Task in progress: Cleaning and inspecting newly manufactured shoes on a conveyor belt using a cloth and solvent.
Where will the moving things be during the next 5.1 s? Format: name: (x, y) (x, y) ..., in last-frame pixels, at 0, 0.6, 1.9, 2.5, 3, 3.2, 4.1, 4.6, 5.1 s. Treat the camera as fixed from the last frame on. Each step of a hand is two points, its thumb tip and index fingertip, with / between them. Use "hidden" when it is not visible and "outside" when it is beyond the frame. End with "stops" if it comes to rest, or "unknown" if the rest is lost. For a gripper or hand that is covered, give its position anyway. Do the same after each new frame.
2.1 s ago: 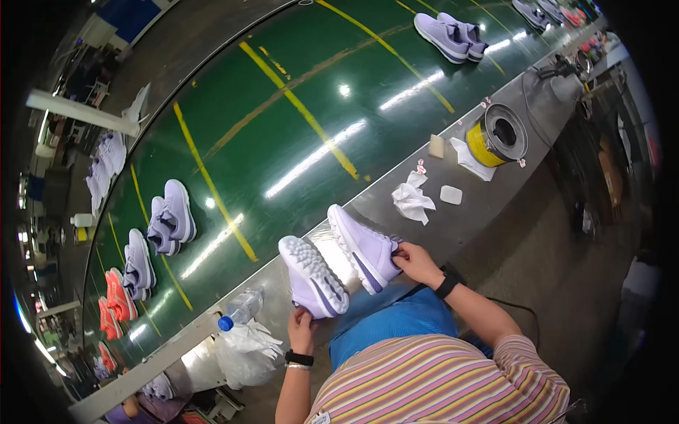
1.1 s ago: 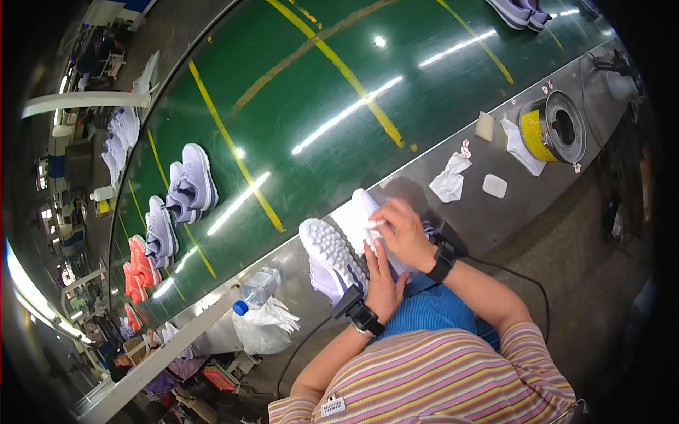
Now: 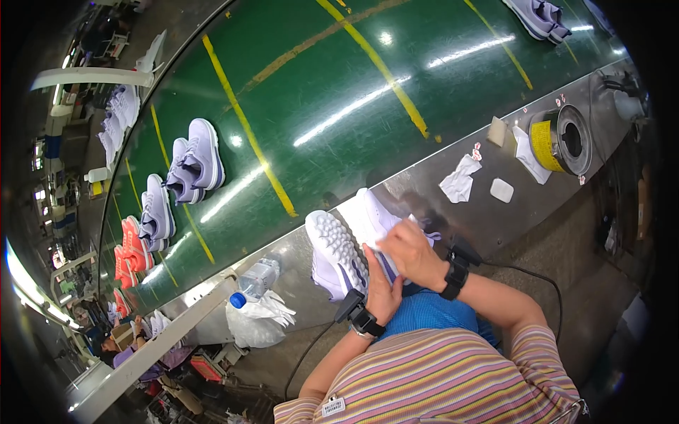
lavender sneaker: (335, 254) (335, 254) (335, 254) (345, 255) (346, 266) (353, 271) (348, 283) (343, 289) (343, 289)
lavender sneaker: (382, 228) (379, 246) (389, 249) (395, 238) stops
white cloth: (378, 243) (356, 205) (458, 179) (453, 186) (446, 182) (458, 180) (346, 257) (327, 253) (338, 264)
left hand: (402, 275)/(363, 246) (395, 275)/(362, 251) (399, 286)/(372, 262) (351, 270)/(335, 248) (348, 273)/(333, 260) (352, 279)/(337, 266) (344, 291)/(334, 273) (340, 294)/(336, 278) (343, 295)/(338, 277)
right hand: (386, 248)/(381, 243) (365, 213)/(364, 205) (475, 176)/(476, 166) (421, 251)/(423, 213) (467, 182)/(468, 170) (466, 172)/(464, 164) (351, 254)/(348, 245) (336, 263)/(334, 257) (345, 272)/(340, 264)

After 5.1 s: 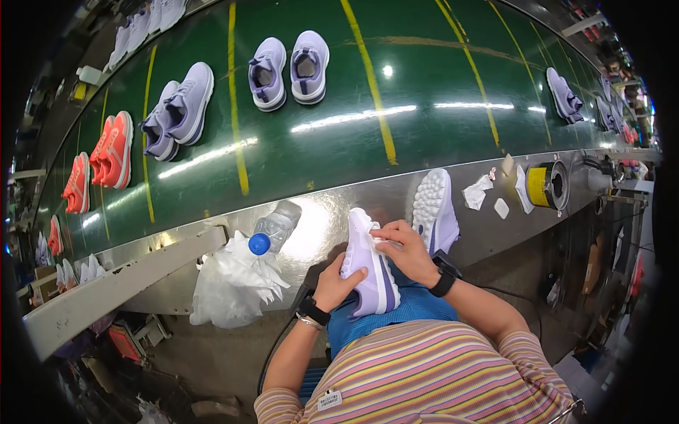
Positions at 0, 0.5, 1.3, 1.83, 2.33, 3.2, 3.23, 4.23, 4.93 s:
lavender sneaker: (368, 263) (365, 263) (366, 264) (359, 260) (361, 256) (362, 258) (360, 259) (355, 244) (355, 239)
white cloth: (376, 233) (385, 225) (359, 212) (465, 207) (500, 196) (481, 191) (480, 192) (391, 214) (397, 275)
left hand: (365, 270)/(352, 255) (361, 271)/(346, 254) (363, 272)/(346, 253) (354, 265)/(345, 250) (358, 262)/(350, 246) (361, 266)/(346, 248) (360, 267)/(345, 248) (354, 257)/(331, 236) (359, 257)/(334, 230)
right hand: (380, 243)/(375, 234) (386, 220)/(385, 215) (354, 215)/(358, 212) (472, 200)/(469, 198) (514, 194)/(509, 192) (483, 193)/(486, 184) (485, 193)/(489, 183) (401, 215)/(394, 206) (398, 259)/(396, 255)

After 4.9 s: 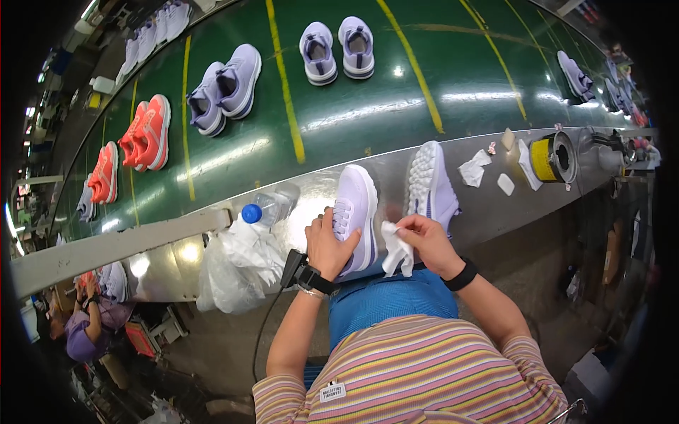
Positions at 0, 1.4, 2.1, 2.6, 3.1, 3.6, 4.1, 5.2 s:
lavender sneaker: (355, 217) (362, 254) (353, 259) (354, 249) (348, 196) (361, 195) (375, 197) (373, 215)
lavender sneaker: (431, 188) (431, 188) (431, 188) (431, 188) (431, 188) (431, 188) (420, 201) (424, 211)
white cloth: (396, 250) (406, 221) (350, 209) (373, 252) (438, 205) (485, 167) (495, 178) (495, 178)
left hand: (359, 234)/(334, 209) (357, 281)/(343, 261) (335, 263)/(339, 249) (332, 251)/(339, 239) (318, 196)/(342, 183) (333, 207)/(359, 202) (374, 241)/(352, 205) (357, 258)/(348, 223)
right hand: (396, 234)/(394, 230) (407, 217)/(404, 207) (359, 223)/(350, 220) (370, 290)/(351, 289) (377, 251)/(362, 250) (494, 176)/(495, 162) (425, 232)/(432, 207) (433, 244)/(448, 202)

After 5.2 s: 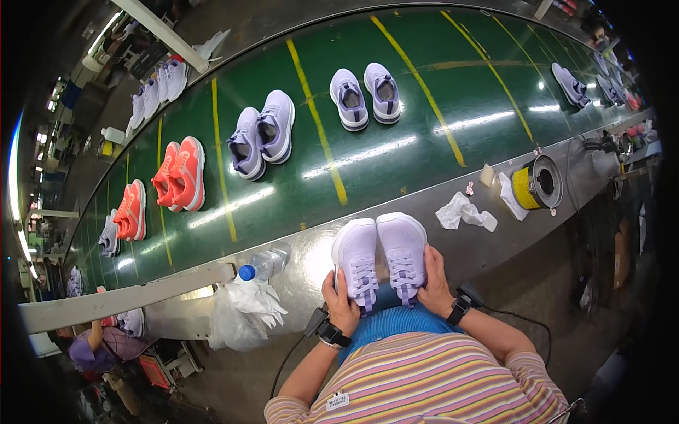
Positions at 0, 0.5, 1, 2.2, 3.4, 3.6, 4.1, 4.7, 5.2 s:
lavender sneaker: (358, 262) (353, 261) (358, 248) (501, 73) (492, 82) stops
lavender sneaker: (403, 255) (392, 257) (397, 237) (521, 87) (511, 85) stops
white cloth: (475, 216) (475, 216) (475, 216) (475, 216) (475, 216) (475, 216) (475, 216) (459, 212) (451, 207)
lavender sneaker: (348, 100) (348, 100) (348, 100) (347, 99) (331, 249) (336, 253) (342, 259) (333, 269) (333, 269)
lavender sneaker: (382, 93) (382, 93) (382, 93) (380, 102) (370, 240) (379, 241) (391, 248) (374, 266) (374, 266)
left hand: (351, 298)/(341, 269) (354, 295)/(338, 269) (361, 279)/(348, 256) (392, 124)/(381, 107) (330, 273)/(319, 257) (331, 270)/(329, 259) (342, 284)/(331, 262) (341, 291)/(334, 263) (267, 279)/(231, 282)
right hand: (418, 282)/(428, 244) (403, 288)/(417, 247) (389, 305)/(381, 287) (500, 80)/(504, 95) (383, 260)/(388, 231) (392, 256)/(390, 231) (403, 269)/(411, 234) (456, 215)/(462, 208) (457, 201)/(459, 194)

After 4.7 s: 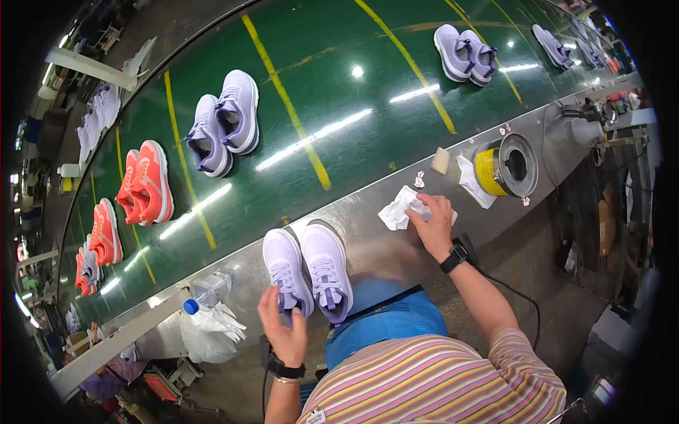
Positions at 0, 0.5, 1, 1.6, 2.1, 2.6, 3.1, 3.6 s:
white cloth: (416, 208) (400, 215) (238, 265) (235, 273) (229, 269) (306, 227) (297, 235) (296, 240)
clear plastic bottle with blue cap: (209, 291) (209, 291) (208, 278) (184, 285) (191, 285) (200, 293) stops
left hand: (292, 313)/(279, 288) (227, 301)/(196, 308) (228, 277)/(200, 261) (202, 283)/(209, 256) (211, 285)/(196, 261) (216, 309)/(193, 315) (341, 288)/(317, 260) (337, 287)/(317, 261)
right hand: (413, 210)/(420, 202) (407, 207)/(409, 198) (238, 256)/(233, 249) (227, 259)/(224, 256) (224, 261)/(222, 258) (308, 232)/(303, 226) (302, 233)/(295, 234) (306, 235)/(299, 238)

